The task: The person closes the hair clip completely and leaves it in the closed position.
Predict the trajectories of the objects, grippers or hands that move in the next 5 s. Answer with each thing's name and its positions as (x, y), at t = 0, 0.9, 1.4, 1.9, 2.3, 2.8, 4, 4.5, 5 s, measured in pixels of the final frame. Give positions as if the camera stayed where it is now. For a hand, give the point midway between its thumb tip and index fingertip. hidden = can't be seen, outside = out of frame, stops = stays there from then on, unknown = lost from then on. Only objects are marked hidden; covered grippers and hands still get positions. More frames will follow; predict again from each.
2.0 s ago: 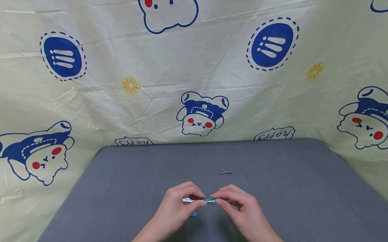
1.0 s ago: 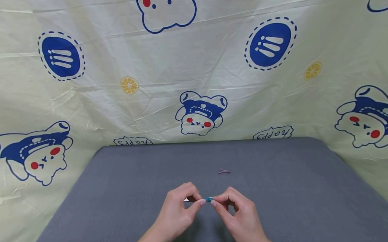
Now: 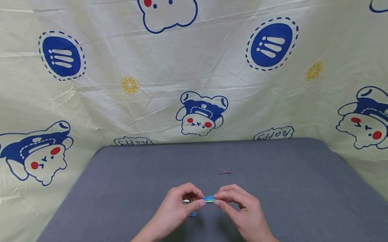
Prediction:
blue snap hair clip: (209, 198) (210, 200) (210, 199) (212, 203) (213, 206) (212, 208) (212, 211) stops
left hand: (212, 199) (211, 198) (211, 198) (211, 202) (213, 207) stops
right hand: (221, 198) (219, 200) (220, 201) (220, 203) (222, 206) (221, 209) stops

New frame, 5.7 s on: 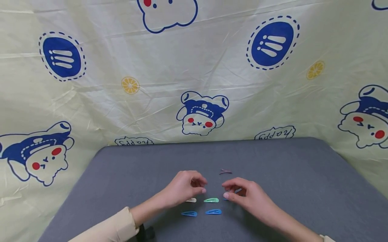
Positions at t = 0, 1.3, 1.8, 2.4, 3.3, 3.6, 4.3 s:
left hand: (213, 187) (220, 170) (221, 171) (222, 170) (220, 170) (218, 169) (215, 167)
right hand: (229, 189) (237, 171) (235, 170) stops

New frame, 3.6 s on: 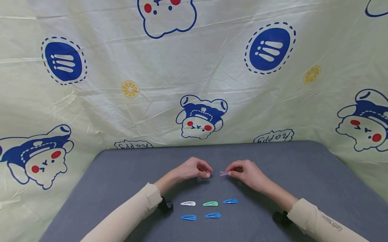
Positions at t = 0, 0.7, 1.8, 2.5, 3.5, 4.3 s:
pink snap hair clip: (226, 173) (224, 172) (222, 184) (221, 194) (218, 199) (219, 197)
left hand: (217, 172) (214, 169) (214, 186) (221, 195) stops
right hand: (233, 172) (232, 172) (231, 183) (230, 194) (230, 197) (229, 194)

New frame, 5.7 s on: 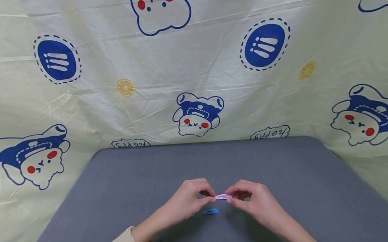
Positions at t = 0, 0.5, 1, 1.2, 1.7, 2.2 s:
pink snap hair clip: (223, 197) (230, 199) (234, 202) (234, 202) stops
left hand: (222, 198) (230, 200) (233, 202) (233, 203) (232, 204) (232, 207)
right hand: (231, 196) (239, 198) (242, 200) (243, 201) (241, 202) (241, 204)

